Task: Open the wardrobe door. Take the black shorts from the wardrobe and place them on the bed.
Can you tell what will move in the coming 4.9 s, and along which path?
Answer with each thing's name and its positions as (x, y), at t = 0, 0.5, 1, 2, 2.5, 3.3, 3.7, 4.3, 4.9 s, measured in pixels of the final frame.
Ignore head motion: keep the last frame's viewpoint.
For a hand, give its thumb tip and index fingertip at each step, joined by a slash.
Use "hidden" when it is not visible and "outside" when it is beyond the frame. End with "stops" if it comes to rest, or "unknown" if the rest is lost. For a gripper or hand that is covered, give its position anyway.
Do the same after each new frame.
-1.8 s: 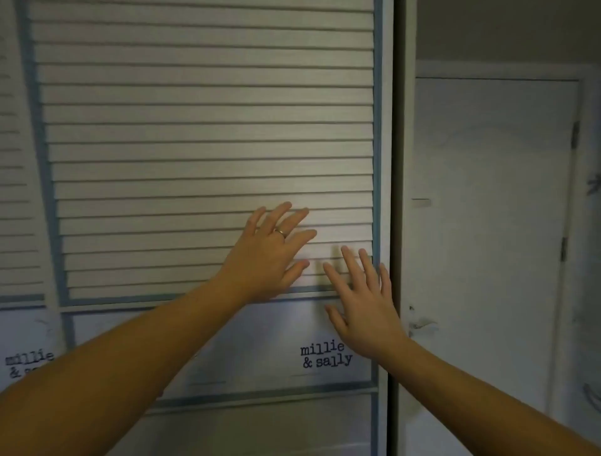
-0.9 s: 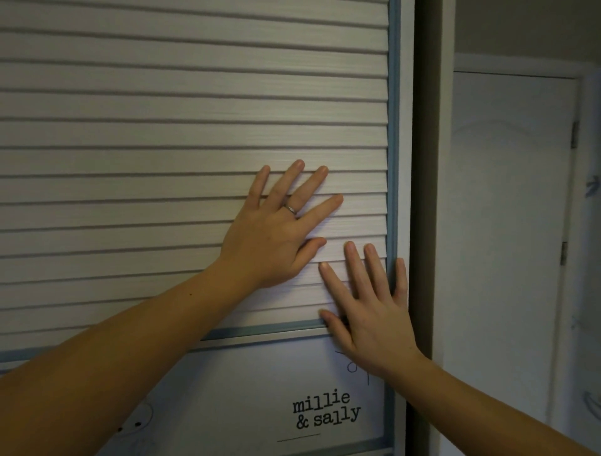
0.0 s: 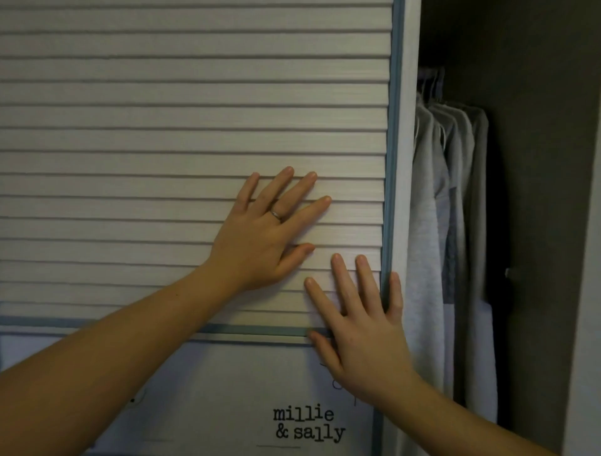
white louvered sliding wardrobe door: (178, 226) (98, 238) (22, 245) outside outside outside hidden hidden hidden
black shorts on a wire hanger: hidden (317, 248) (317, 248) (317, 248) (317, 248) (317, 248) (317, 248) (302, 184) (284, 177)
left hand: (310, 238)/(319, 193) (212, 238)/(217, 197) (128, 243)/(125, 202) (24, 296)/outside (78, 261)/(55, 213) (339, 151)/(328, 129) (373, 151)/(367, 145) (363, 160)/(366, 154) (348, 126)/(345, 108)
right hand: (312, 328)/(316, 277) (232, 338)/(235, 291) (164, 348)/(166, 301) (77, 349)/(79, 305) (145, 317)/(121, 275) (376, 130)/(373, 94) (373, 116)/(383, 107) (383, 105)/(377, 109) (389, 81)/(392, 85)

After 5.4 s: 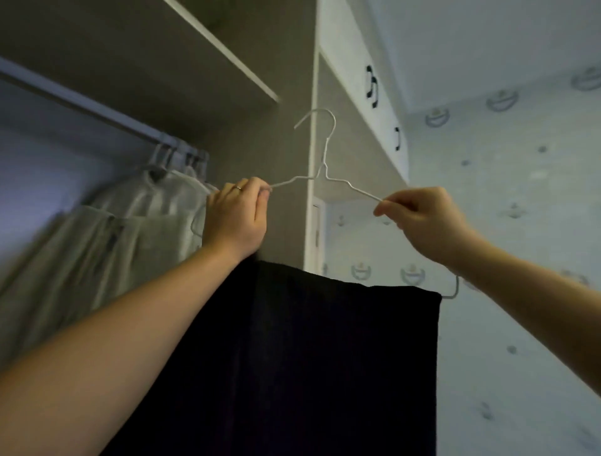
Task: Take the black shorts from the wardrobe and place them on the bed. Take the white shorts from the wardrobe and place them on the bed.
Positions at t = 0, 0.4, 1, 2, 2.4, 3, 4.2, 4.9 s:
black shorts on a wire hanger: (300, 367) outside hidden hidden hidden hidden hidden hidden
left hand: (263, 190)/(264, 195) (554, 306)/(529, 324) unknown
right hand: (380, 204)/(375, 217) outside unknown

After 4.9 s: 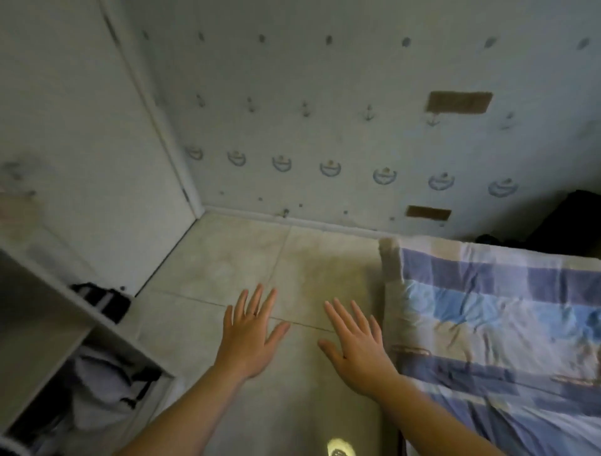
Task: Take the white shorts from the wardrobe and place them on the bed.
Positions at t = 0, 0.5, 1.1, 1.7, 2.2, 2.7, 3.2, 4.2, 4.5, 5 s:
white shorts on a wire hanger: hidden outside outside outside hidden hidden hidden outside (338, 158) (497, 349)
left hand: (287, 321)/(274, 285) outside unknown
right hand: (321, 336)/(327, 298) outside unknown

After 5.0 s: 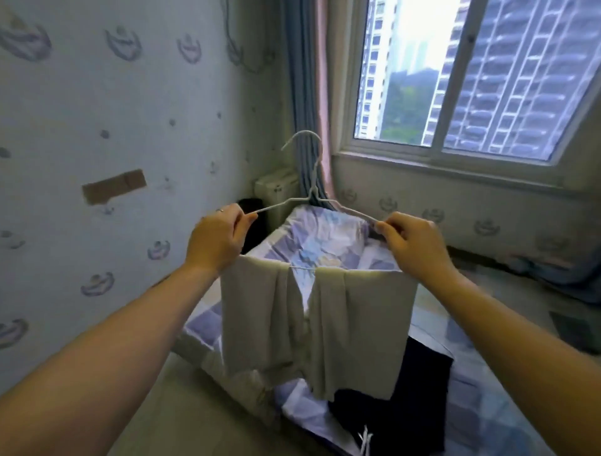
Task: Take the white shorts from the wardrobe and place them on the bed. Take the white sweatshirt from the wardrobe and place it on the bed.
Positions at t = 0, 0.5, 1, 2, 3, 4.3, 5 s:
white shorts on a wire hanger: (324, 324) (368, 386) (389, 387) (373, 402) (373, 402) hidden hidden
left hand: (252, 214)/(238, 230) (337, 264)/(319, 271) (371, 285)/(358, 291) (370, 315)/(367, 303) (350, 268)/(341, 257) unknown
right hand: (378, 223)/(378, 232) (438, 296)/(435, 304) (455, 318)/(451, 321) (409, 327)/(417, 324) (371, 268)/(377, 257) unknown

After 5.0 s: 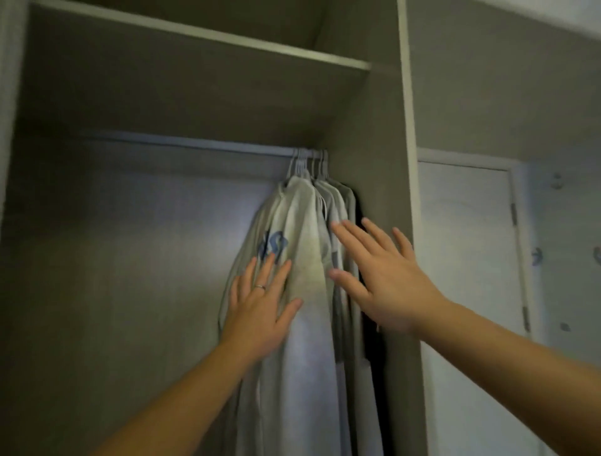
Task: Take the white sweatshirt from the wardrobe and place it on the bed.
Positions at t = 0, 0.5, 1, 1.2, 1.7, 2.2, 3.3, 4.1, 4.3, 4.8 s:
white zip sweatshirt with blue letters: (296, 329) (296, 329) (305, 269) (303, 265) (307, 260) (324, 246) hidden hidden hidden hidden
left hand: (297, 295)/(286, 255) (285, 229)/(268, 215) (282, 216)/(272, 207) (279, 218)/(270, 209) (277, 217)/(265, 201) (270, 186)/(258, 168) unknown
right hand: (332, 267)/(334, 218) (289, 185)/(300, 173) (291, 176)/(297, 173) (288, 180)/(292, 179) (283, 168)/(289, 169) (317, 145)/(327, 144) unknown

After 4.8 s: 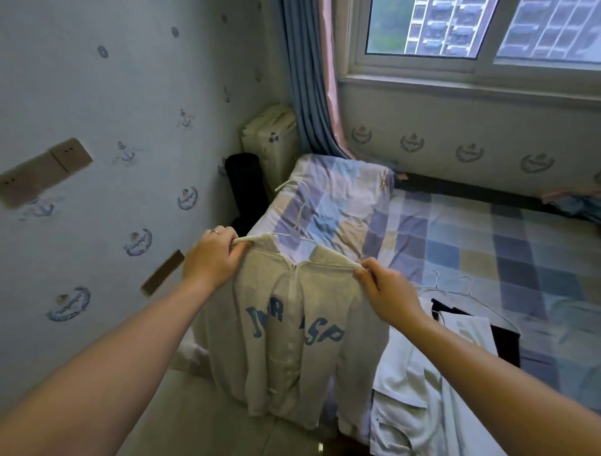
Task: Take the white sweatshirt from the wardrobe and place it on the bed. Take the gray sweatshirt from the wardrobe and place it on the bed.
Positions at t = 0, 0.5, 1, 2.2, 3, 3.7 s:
white zip sweatshirt with blue letters: (291, 334) (286, 277) (292, 278) (307, 254) hidden hidden
left hand: (247, 237)/(234, 248) (274, 233)/(266, 237) (290, 244)/(288, 240) (402, 304)/(415, 282) unknown
right hand: (357, 269)/(358, 273) (347, 255)/(347, 256) (336, 267)/(344, 256) (419, 332)/(456, 330) unknown

